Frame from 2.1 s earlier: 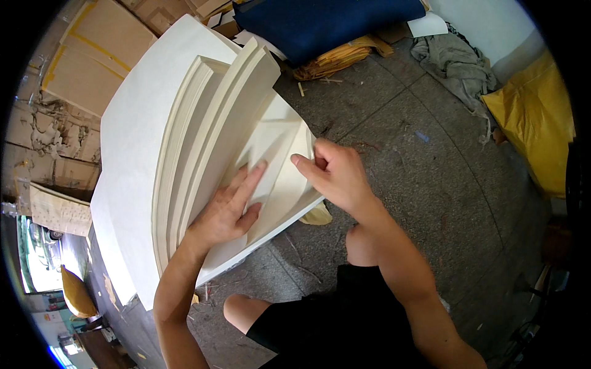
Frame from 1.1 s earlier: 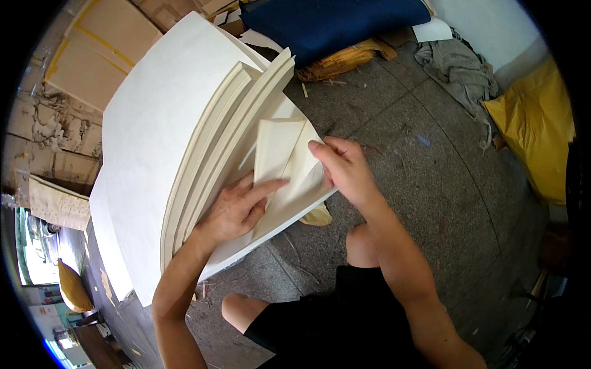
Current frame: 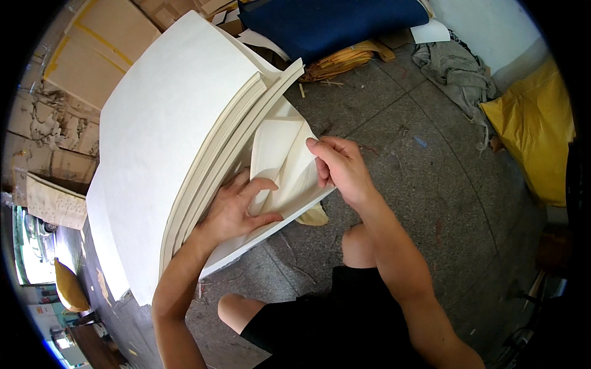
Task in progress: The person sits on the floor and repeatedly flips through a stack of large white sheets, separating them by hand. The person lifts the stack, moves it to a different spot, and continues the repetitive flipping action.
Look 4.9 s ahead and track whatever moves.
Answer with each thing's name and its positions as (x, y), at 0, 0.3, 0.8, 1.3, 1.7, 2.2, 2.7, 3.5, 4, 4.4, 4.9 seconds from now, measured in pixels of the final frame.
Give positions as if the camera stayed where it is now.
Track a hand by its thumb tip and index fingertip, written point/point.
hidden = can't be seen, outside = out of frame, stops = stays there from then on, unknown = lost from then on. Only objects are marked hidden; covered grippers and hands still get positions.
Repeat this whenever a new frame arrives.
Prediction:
left hand: (276, 218)/(272, 190) (273, 213)/(275, 184) (275, 220)/(273, 190) (275, 214)/(276, 190) (278, 216)/(282, 182) (279, 216)/(278, 189) (266, 200)/(279, 175) (266, 204)/(277, 188) (274, 203)/(281, 178) (280, 219)/(275, 191) (269, 206)/(279, 179)
right hand: (310, 141)/(322, 166) (315, 142)/(324, 168) (311, 139)/(322, 167) (309, 144)/(318, 168) (315, 144)/(325, 168) (312, 142)/(320, 166) (310, 150)/(322, 169) (312, 144)/(321, 169) (310, 153)/(322, 173) (312, 144)/(320, 168) (311, 148)/(320, 170)

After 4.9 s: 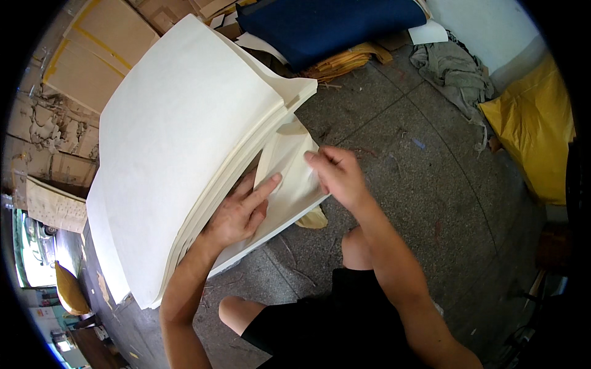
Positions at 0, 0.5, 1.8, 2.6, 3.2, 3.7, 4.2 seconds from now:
left hand: (268, 210)/(277, 184) (277, 222)/(280, 192) stops

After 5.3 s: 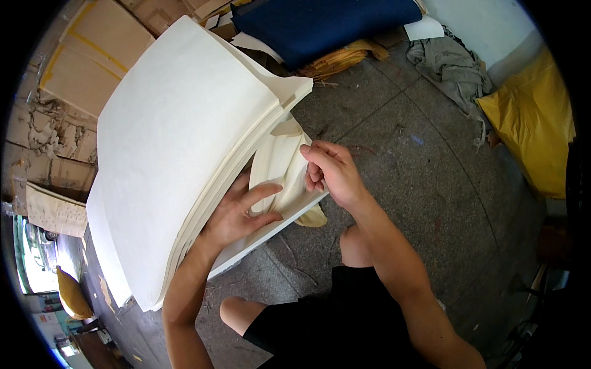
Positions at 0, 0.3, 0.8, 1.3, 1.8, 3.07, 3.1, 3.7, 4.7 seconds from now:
stack of large white paper sheets: (196, 151) (195, 151) (195, 152) (197, 152) (197, 153) (196, 152) (195, 151) (179, 159) (165, 176)
left hand: (277, 222)/(279, 189) (274, 212)/(281, 184) (275, 220)/(278, 188) (266, 206)/(277, 184) (275, 218)/(279, 188) (274, 216)/(281, 191) (275, 216)/(283, 192) (295, 268)/(294, 253) (291, 232)/(285, 222)
right hand: (305, 148)/(313, 169) (310, 150)/(317, 171) (306, 147)/(314, 170) (302, 155)/(312, 176) (309, 151)/(316, 174) (284, 192)/(271, 180) (281, 194)/(265, 182) (273, 189)/(278, 176) (287, 202)/(285, 194)

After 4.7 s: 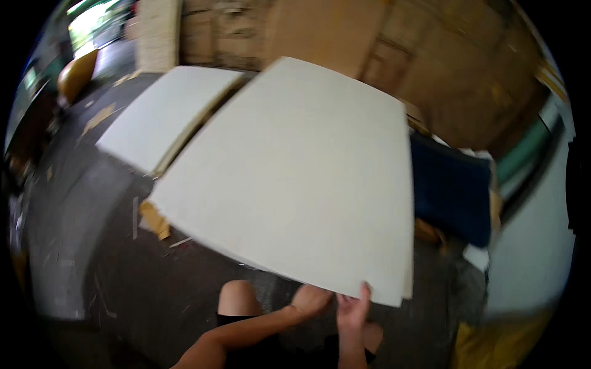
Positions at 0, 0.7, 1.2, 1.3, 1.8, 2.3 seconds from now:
stack of large white paper sheets: (303, 175) (356, 202) (378, 210) (380, 213) (379, 219) (378, 220)
left hand: (328, 296)/(329, 287) (356, 273)/(350, 265) (357, 261)/(369, 258) (358, 262)/(370, 258) (346, 290)/(374, 268) (341, 287)/(372, 267)
right hand: (366, 284)/(360, 277) (391, 299)/(392, 304) (400, 270)/(389, 277) (403, 273)/(393, 281) (408, 271)/(400, 283) (411, 274)/(398, 284)

